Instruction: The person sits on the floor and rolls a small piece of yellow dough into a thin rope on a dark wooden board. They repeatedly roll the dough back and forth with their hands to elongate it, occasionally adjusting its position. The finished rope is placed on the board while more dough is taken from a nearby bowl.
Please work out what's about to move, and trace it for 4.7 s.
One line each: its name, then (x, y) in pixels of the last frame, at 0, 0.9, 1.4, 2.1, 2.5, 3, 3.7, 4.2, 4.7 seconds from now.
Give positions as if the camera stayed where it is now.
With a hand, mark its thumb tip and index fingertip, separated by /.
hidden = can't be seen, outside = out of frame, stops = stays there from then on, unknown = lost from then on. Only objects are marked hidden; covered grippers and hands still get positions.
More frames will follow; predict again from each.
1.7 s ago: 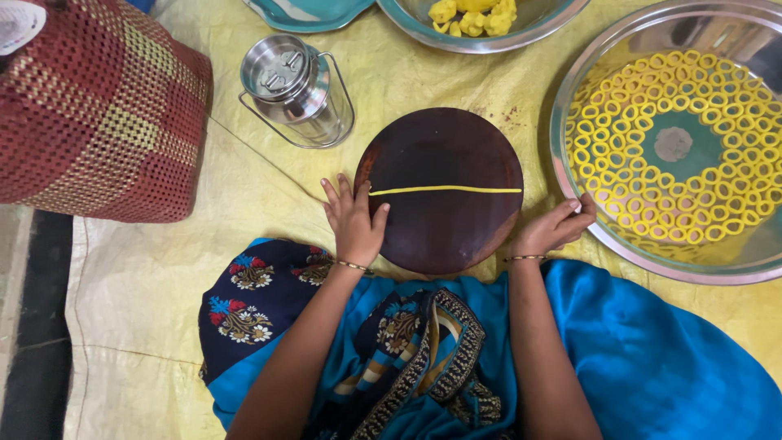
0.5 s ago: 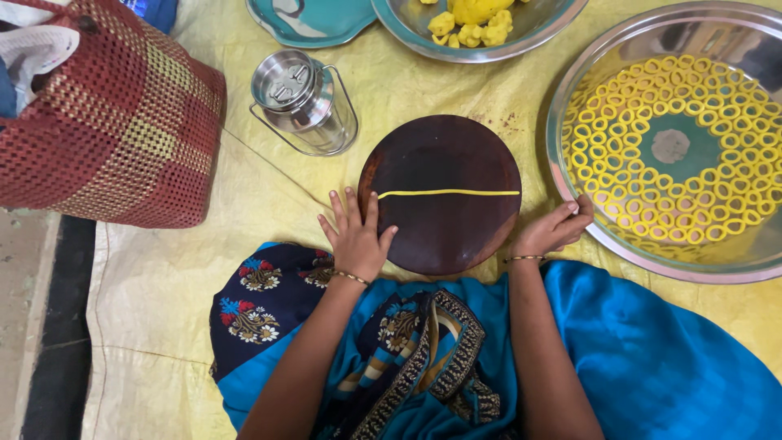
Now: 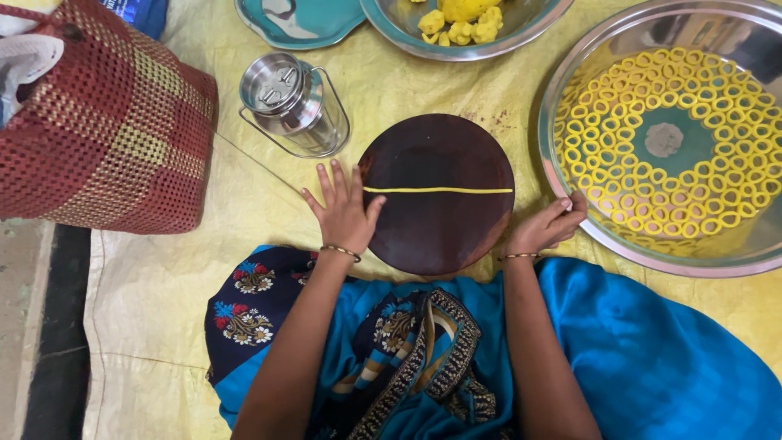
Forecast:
thin yellow dough rope: (436, 189) (439, 186) (434, 202) (437, 192) (433, 194) (408, 198) stops
left hand: (381, 198)/(353, 167) (404, 174)/(385, 133) (481, 224)/(458, 165) (503, 197)/(488, 141) (518, 205)/(504, 149) (496, 181)/(494, 155) (171, 382)/(64, 362) outside (446, 327)/(443, 306)
right hand: (566, 201)/(574, 196) (568, 201)/(573, 196) (564, 200)/(571, 195) (568, 204)/(574, 198) (581, 215)/(589, 208) (514, 204)/(505, 180) (327, 436)/(319, 374) outside/(320, 389) (551, 278)/(534, 279)

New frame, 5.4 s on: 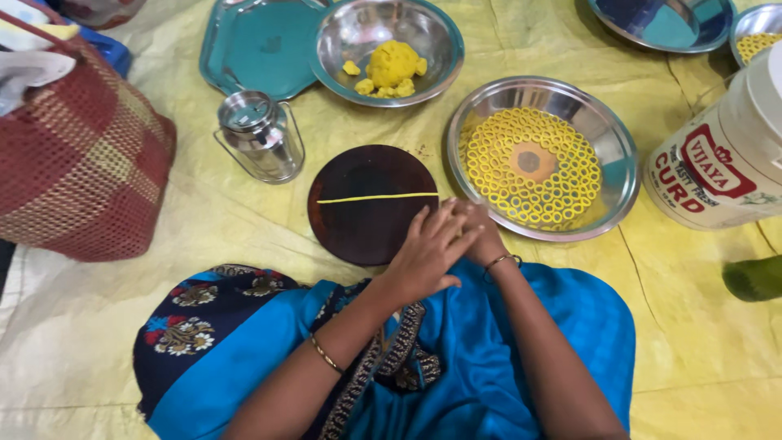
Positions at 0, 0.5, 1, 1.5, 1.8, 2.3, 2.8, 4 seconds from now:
left hand: (458, 285)/(478, 231) (497, 320)/(542, 283) (505, 335)/(562, 294) (533, 364)/(577, 315) (505, 341)/(533, 296) (413, 300)/(404, 293) (415, 284)/(403, 299) (440, 179)/(420, 148)
right hand: (449, 228)/(445, 209) (441, 274)/(431, 238) (431, 282)/(424, 257) (428, 280)/(420, 254) (424, 269)/(417, 258) (425, 283)/(442, 285) (432, 284)/(434, 275) (423, 250)/(429, 246)

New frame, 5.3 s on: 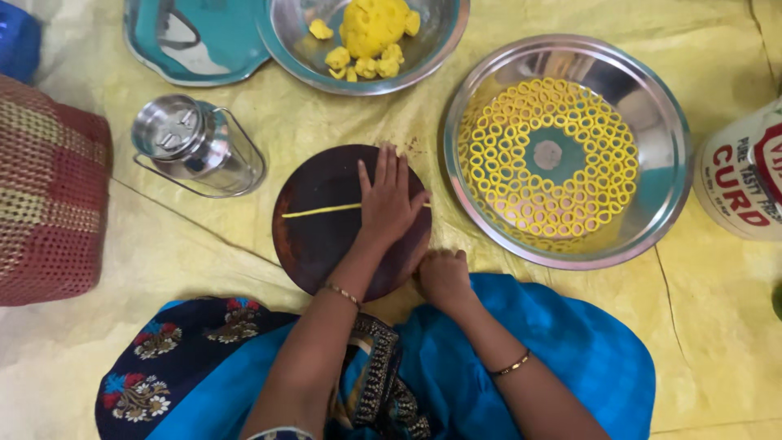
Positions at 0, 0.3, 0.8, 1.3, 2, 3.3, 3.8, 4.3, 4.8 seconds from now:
thin yellow dough rope: (354, 207) (354, 201) (351, 222) (352, 221) (352, 212) (356, 211) (355, 220) (360, 223) (356, 203)
left hand: (428, 195)/(400, 157) (428, 181)/(402, 143) (422, 231)/(398, 188) (411, 244)/(378, 201) (425, 169)/(400, 130) (451, 182)/(422, 142) (425, 233)/(403, 183) (419, 237)/(390, 193) (417, 194)/(387, 152)

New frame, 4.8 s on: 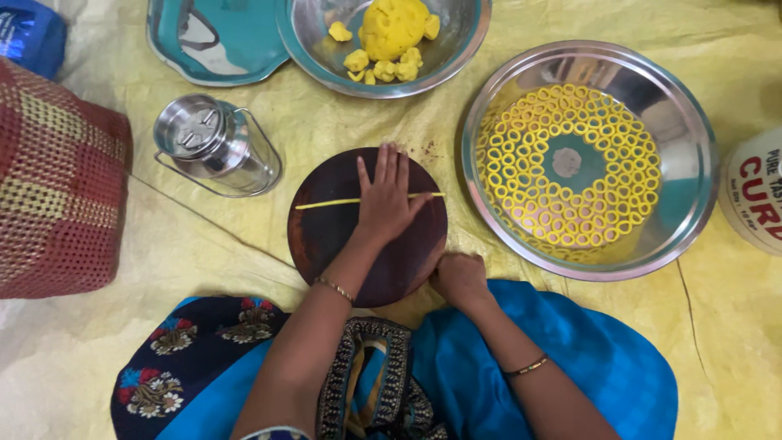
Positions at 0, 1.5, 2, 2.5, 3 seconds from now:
thin yellow dough rope: (369, 200) (372, 214) (372, 237) (374, 210) (371, 221)
left hand: (431, 195)/(402, 151) (378, 164)/(345, 132) (373, 252)/(345, 201) (374, 201)/(342, 162) (349, 215)/(325, 170)

